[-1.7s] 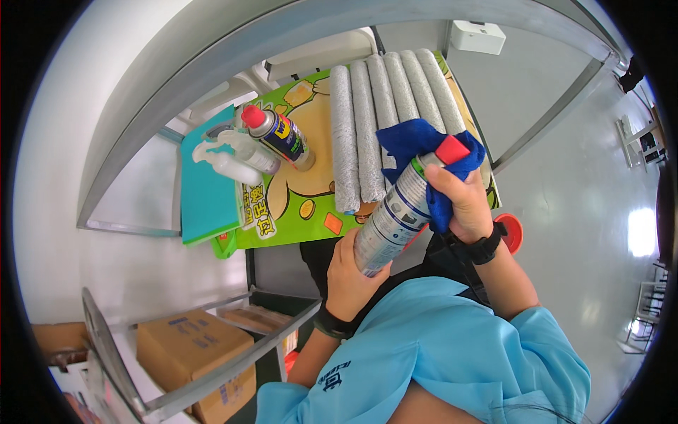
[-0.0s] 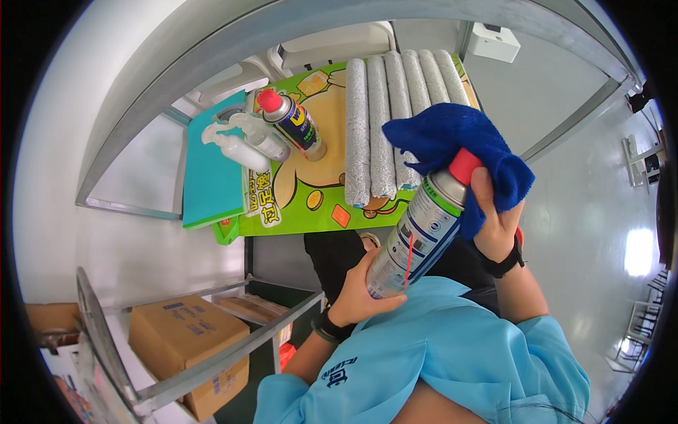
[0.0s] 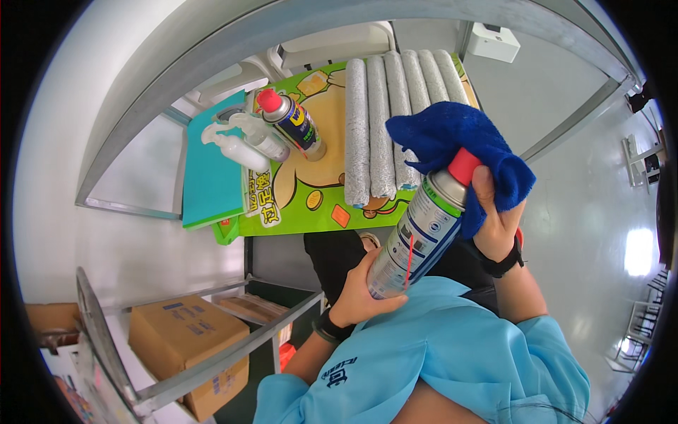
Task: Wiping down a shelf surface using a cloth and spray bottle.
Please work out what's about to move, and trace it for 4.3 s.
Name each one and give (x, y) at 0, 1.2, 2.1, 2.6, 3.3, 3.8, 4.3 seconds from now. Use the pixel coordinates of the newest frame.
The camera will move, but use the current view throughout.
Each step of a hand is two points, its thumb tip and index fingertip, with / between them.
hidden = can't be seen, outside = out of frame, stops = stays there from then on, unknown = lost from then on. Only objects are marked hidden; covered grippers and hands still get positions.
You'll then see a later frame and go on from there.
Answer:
tall WD-40 spray can with red cap: (423, 227) (424, 217) (390, 207) (380, 207) (381, 210) (385, 211) (397, 210)
blue cleaning cloth: (464, 141) (461, 129) (485, 175) (473, 172) (458, 188) (472, 179) (470, 192)
left hand: (404, 301)/(391, 253) (410, 298)/(391, 245) (380, 305)/(395, 251) (376, 302)/(395, 253) (379, 302)/(395, 254) (376, 305)/(398, 257) (381, 309)/(401, 251)
right hand: (475, 174)/(470, 151) (491, 154)/(478, 133) (530, 187)/(509, 160) (516, 165)/(482, 145) (493, 172)/(454, 157) (498, 181)/(457, 166) (498, 179)/(452, 169)

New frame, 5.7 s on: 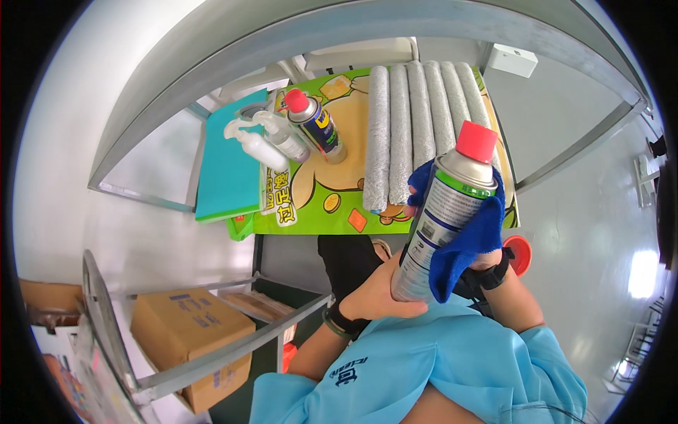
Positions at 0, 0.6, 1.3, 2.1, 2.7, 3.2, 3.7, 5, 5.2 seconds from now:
tall WD-40 spray can with red cap: (443, 214) (424, 202) (376, 231) (294, 166) (296, 154) (308, 155) stops
blue cleaning cloth: (469, 233) (425, 260) (415, 264) (523, 213) (540, 209) (512, 212) (402, 216) (436, 231) (447, 209)
left hand: (423, 310)/(423, 245) (420, 282)/(403, 226) (401, 263)/(387, 221) (314, 170)/(284, 155) (315, 161)/(286, 147) (395, 227)/(387, 200) (396, 215)/(400, 207) (436, 235)/(423, 218) (448, 214)/(437, 196)
right hand: (480, 203)/(430, 170) (409, 273)/(414, 207) (407, 275)/(401, 221) (548, 223)/(532, 196) (566, 224)/(556, 195) (516, 231)/(512, 191) (462, 237)/(463, 211) (548, 333)/(548, 330) (531, 349)/(529, 347)

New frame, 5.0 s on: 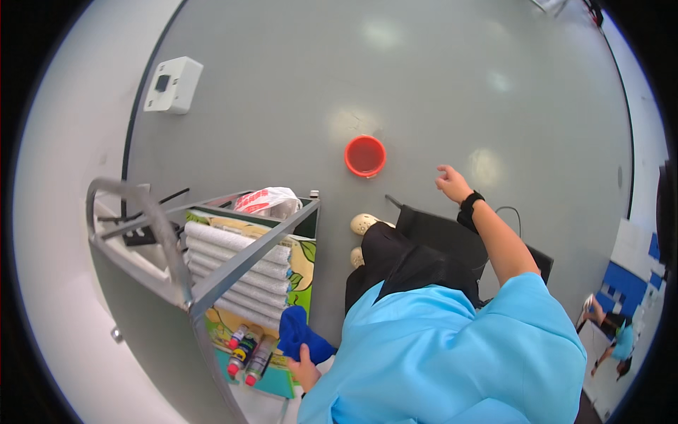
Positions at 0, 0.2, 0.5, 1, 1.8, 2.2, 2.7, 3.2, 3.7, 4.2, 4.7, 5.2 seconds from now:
blue cleaning cloth: (301, 335) (289, 331) (292, 316) (301, 337) (307, 323) (299, 317) (306, 323) (314, 334) (339, 285) (379, 169) (364, 156) (364, 159)
left hand: (302, 344)/(293, 338) (291, 342)/(282, 334) (291, 327)/(284, 317) (297, 344)/(291, 331) (303, 327)/(298, 316) (300, 323)/(292, 315) (303, 327)/(299, 316) (315, 343)/(309, 327) (343, 302)/(339, 281) (349, 293)/(348, 289) (329, 233)/(328, 228) (335, 213)/(334, 209)
right hand: (438, 182)/(438, 172) (447, 199)/(447, 193) (467, 228)/(466, 224) (460, 219)/(458, 211) (550, 321)/(551, 319) (512, 332)/(512, 336) (521, 280)/(522, 272) (493, 281)/(495, 267) (354, 298)/(332, 276) (379, 174)/(379, 164) (368, 169)/(359, 155) (364, 160)/(367, 156)

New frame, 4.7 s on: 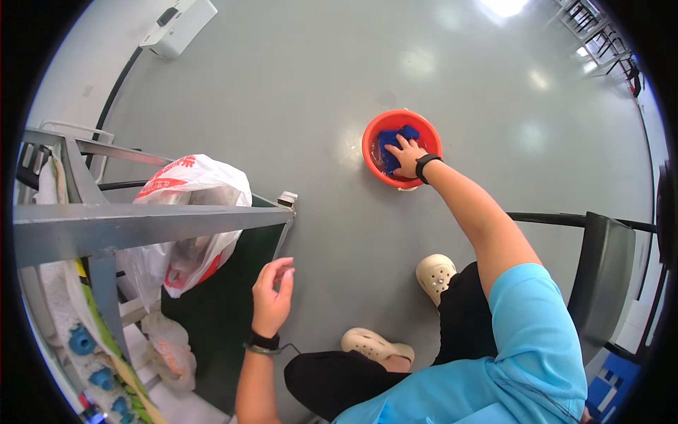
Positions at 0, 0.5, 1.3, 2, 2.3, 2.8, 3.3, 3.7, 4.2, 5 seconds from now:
blue cleaning cloth: (395, 147) (393, 155) (408, 159) (398, 160) (401, 159) (393, 138) (397, 119) (402, 118) (399, 127) (405, 123)
left hand: (289, 273)/(289, 262) (313, 233)/(314, 224) (319, 243)/(320, 225) (321, 274)/(321, 260) (316, 275)/(314, 262) (298, 227)/(301, 217) (302, 244)/(307, 234) (316, 235)/(321, 227) (324, 233)/(329, 225) (324, 241)/(328, 233)
right hand: (397, 173)/(387, 146) (394, 155)/(399, 152) (414, 147)/(410, 141) (407, 175)/(397, 149) (406, 177)/(394, 149) (393, 149)/(397, 132) (389, 121)/(388, 115) (389, 112)/(393, 109) (384, 118)/(384, 118) (391, 119)/(392, 115)

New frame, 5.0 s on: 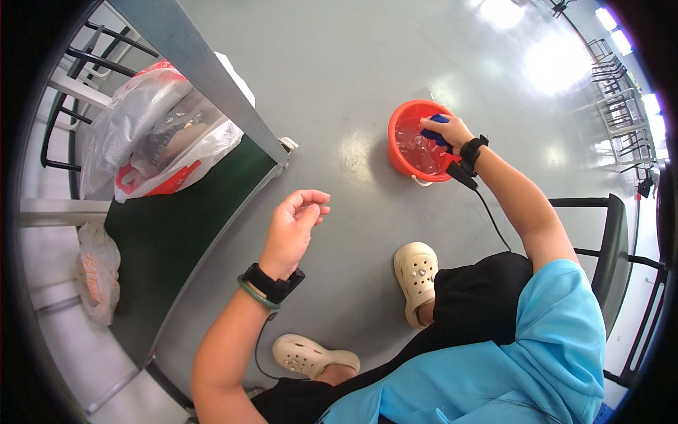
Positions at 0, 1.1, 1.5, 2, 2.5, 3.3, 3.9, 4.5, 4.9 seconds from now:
blue cleaning cloth: (436, 129) (308, 163) (252, 174) (239, 173) (213, 226) (247, 197) (225, 182) (206, 3) (270, 123)
left hand: (319, 206)/(326, 199) (305, 186)/(277, 153) (265, 222)/(240, 150) (233, 213)/(213, 109) (174, 196)/(204, 170) (182, 196)/(186, 141) (165, 176)/(162, 159) (159, 161)/(152, 132) (278, 288)/(286, 280)
right hand: (425, 120)/(426, 119) (340, 176)/(327, 141) (316, 108)/(275, 98) (306, 128)/(199, 66) (249, 228)/(232, 149) (242, 136)/(219, 125) (266, 135)/(265, 111) unknown

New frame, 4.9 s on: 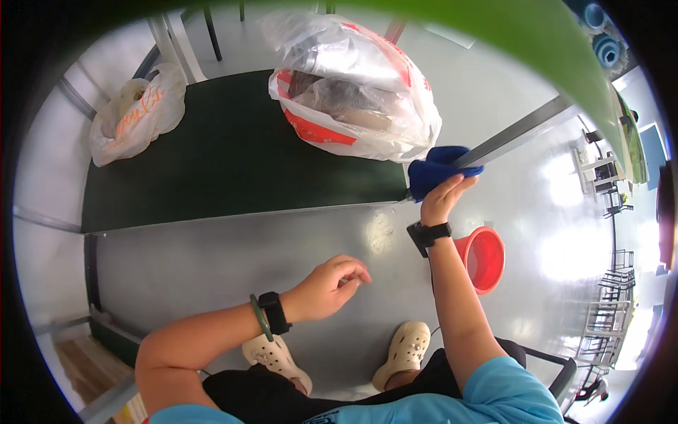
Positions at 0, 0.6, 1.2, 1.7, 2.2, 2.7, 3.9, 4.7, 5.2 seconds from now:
blue cleaning cloth: (439, 171) (384, 200) (297, 204) (261, 196) (389, 183) (219, 202) (313, 185) (124, 217) (117, 239)
left hand: (357, 284)/(366, 282) (232, 210)/(231, 201) (203, 196)/(196, 182) (189, 205)/(180, 193) (176, 215)/(168, 202) (180, 226)/(168, 203) (244, 220)/(232, 189) (139, 200)/(129, 189) (113, 223)/(106, 214)
right hand: (458, 174)/(472, 163) (400, 190)/(412, 180) (306, 218)/(296, 198) (261, 217)/(254, 196) (376, 183)/(386, 163) (222, 219)/(212, 200) (310, 174)/(314, 157) (353, 185)/(356, 160) (357, 182)/(362, 158)

